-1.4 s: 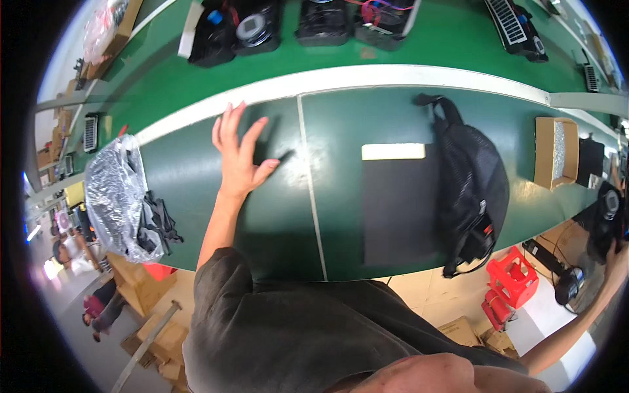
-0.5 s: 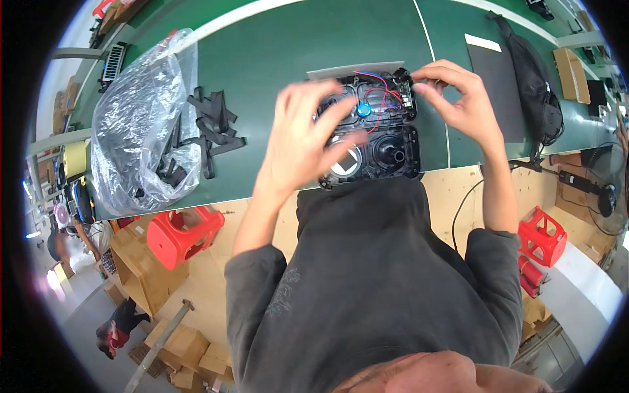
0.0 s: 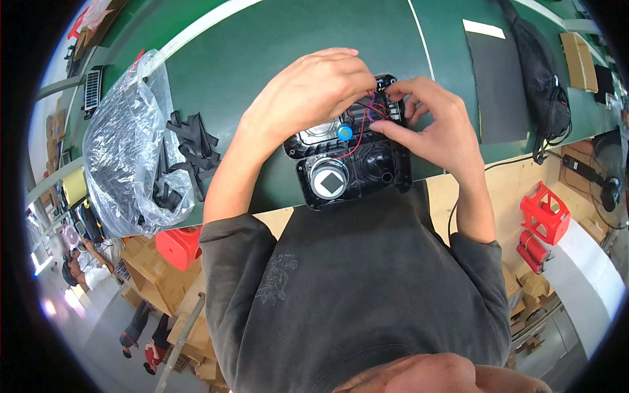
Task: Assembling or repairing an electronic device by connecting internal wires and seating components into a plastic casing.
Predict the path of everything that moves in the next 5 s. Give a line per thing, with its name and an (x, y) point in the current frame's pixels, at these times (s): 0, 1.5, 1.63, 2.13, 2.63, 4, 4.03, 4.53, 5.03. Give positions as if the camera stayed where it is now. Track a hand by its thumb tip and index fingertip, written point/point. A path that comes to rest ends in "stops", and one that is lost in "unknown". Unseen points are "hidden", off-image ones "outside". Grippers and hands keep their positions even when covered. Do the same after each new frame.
open black speaker casing with wires: (349, 145) (349, 147) (350, 147) (355, 147) (352, 141) (339, 104) (340, 105) (339, 110) (339, 110)
left hand: (359, 96)/(363, 85) (354, 95)/(363, 84) (354, 95)/(362, 85) (357, 100)/(365, 88) (346, 180)/(337, 145) (357, 168)/(336, 100) (366, 170)/(353, 107) (468, 187)/(476, 139) (460, 185)/(471, 138)
right hand: (375, 128)/(389, 93) (414, 114)/(412, 101) (403, 119)/(404, 107) (395, 93)/(390, 84) (399, 92)/(387, 81) (494, 28)/(505, 21) (490, 32)/(502, 23) (488, 31)/(490, 26) (496, 38)/(500, 35)

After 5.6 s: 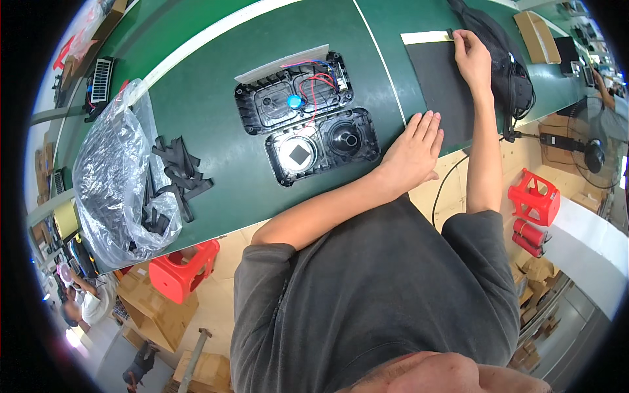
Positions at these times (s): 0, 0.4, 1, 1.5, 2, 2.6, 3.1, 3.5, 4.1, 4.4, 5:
black foam tape strip: (451, 36) (414, 60) (383, 99) (377, 120) (371, 124) (367, 136) (344, 88) (339, 74) (327, 89) stops
small black foam tape piece: hidden hidden (422, 49) (430, 36) (414, 40) stops
left hand: (436, 174)/(439, 130) (426, 95)/(409, 75) (376, 109)/(378, 109) (380, 127)/(376, 125) (368, 131)/(365, 124) (349, 133)/(337, 125) (321, 93)/(305, 79) (314, 89)/(311, 79) (319, 95)/(319, 88) stops
right hand: (453, 35)/(456, 33) (422, 56)/(422, 47) (420, 49)/(413, 41) (424, 39)/(424, 37) (415, 41)/(417, 38) (366, 121)/(358, 132) (356, 100)/(354, 80) (342, 91)/(340, 66) (337, 94)/(336, 84) (336, 88)/(336, 79) (337, 89)/(329, 76)

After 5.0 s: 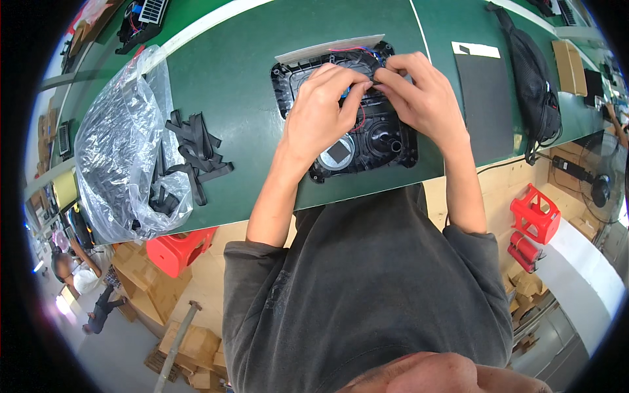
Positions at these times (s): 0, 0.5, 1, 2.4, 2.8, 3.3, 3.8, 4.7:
open black speaker casing with wires: (346, 112) (346, 112) (346, 112) (345, 112) (349, 113) (359, 104) (343, 121) (349, 109)
black fabric strap loop: hidden hidden hidden hidden hidden (204, 134) (260, 92) (393, 36)
black foam tape strip: (374, 84) (384, 82) (387, 90) hidden hidden hidden hidden hidden
left hand: (365, 87)/(366, 80) (371, 92)/(377, 81) (374, 96)/(380, 85) (371, 96)/(374, 89) (339, 107)/(339, 92) (211, 147)/(203, 147) (273, 117)/(268, 133) (370, 72)/(370, 61)
right hand: (384, 87)/(381, 73) (386, 89)/(384, 80) (393, 96)/(392, 82) (399, 90)/(395, 84) (391, 64)/(389, 54) (396, 51)/(385, 48) (351, 113)/(342, 88) (398, 51)/(383, 32)

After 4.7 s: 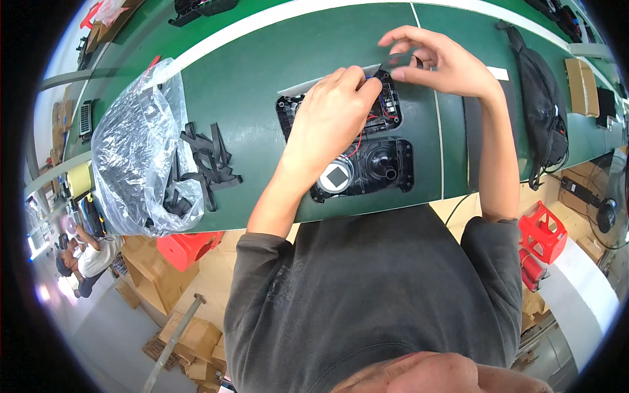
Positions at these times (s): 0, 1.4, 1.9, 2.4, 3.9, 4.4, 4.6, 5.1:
open black speaker casing with wires: (349, 135) (349, 135) (349, 136) (351, 134) (141, 39) (192, 6) stops
open black speaker casing with wires: hidden hidden hidden hidden (573, 43) (559, 57) (547, 68) (435, 157)
black fabric strap loop: (395, 62) (406, 69) (409, 69) (409, 64) hidden hidden hidden hidden
left hand: (371, 99)/(371, 88) (374, 93)/(376, 83) (385, 104)/(385, 82) (339, 207)/(335, 146) (164, 27)/(155, 45) (189, 21)/(170, 23) (258, 26)/(238, 11) (365, 227)/(372, 204)
right hand: (400, 78)/(386, 58) (397, 77)/(391, 71) (414, 71)/(408, 65) (432, 84)/(424, 48) (577, 41)/(579, 37) unknown

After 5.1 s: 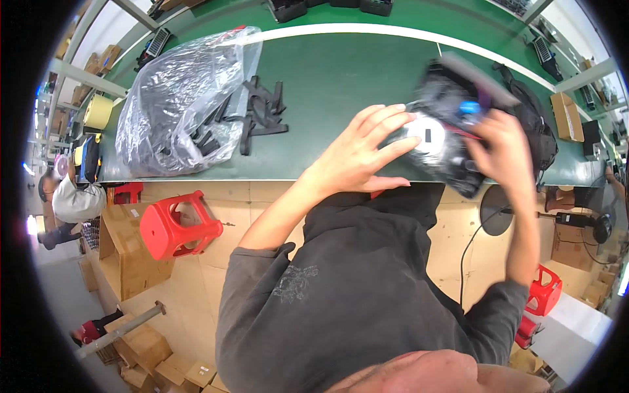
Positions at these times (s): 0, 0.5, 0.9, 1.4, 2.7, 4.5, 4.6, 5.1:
open black speaker casing with wires: (454, 126) (385, 118) (388, 121) (386, 121) (384, 133) (384, 114) stops
left hand: (398, 176)/(414, 134) (386, 167)/(384, 107) (398, 94)/(405, 88) (399, 90)/(403, 84) (381, 94)/(388, 88) (317, 102)/(303, 87) (306, 98)/(292, 86) (314, 59)/(312, 56)
right hand: (477, 140)/(480, 135) (423, 122)/(419, 103) (410, 117)/(413, 97) (412, 100)/(414, 86) (409, 97)/(402, 96) (417, 89)/(412, 83) (418, 88)/(412, 83) (430, 88)/(424, 75)

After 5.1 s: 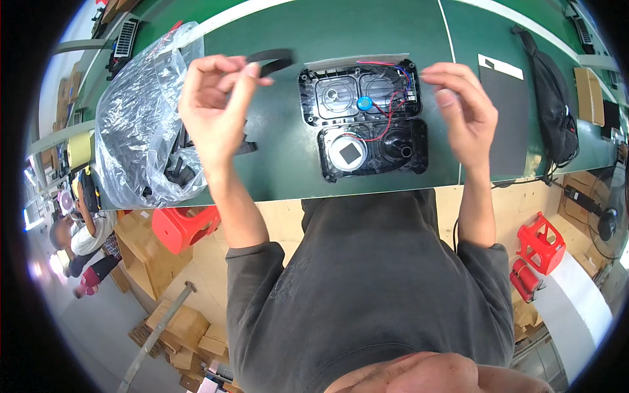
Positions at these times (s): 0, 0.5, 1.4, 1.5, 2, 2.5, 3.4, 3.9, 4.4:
black fabric strap loop: (270, 60) (418, 66) (425, 64) (429, 59) (428, 57) (433, 58) (436, 54) stops
small black foam tape piece: (489, 64) (489, 64) (489, 64) (489, 64) (489, 64) (489, 64) (487, 64) (498, 67) (402, 95)
left hand: (256, 70)/(253, 64) (386, 86)/(390, 77) (383, 87)/(388, 77) (384, 87)/(388, 77) (383, 86)/(389, 75) (390, 88)/(400, 70) (372, 142)/(384, 112) (394, 112)/(387, 99) (388, 107)/(390, 98)
right hand: (428, 93)/(420, 70) (431, 66)/(419, 53) (425, 77)/(409, 52) (423, 76)/(410, 58) (414, 66)/(411, 59) (427, 65)/(424, 59) (489, 65)/(492, 59) (497, 68)/(500, 53) (411, 101)/(409, 86)

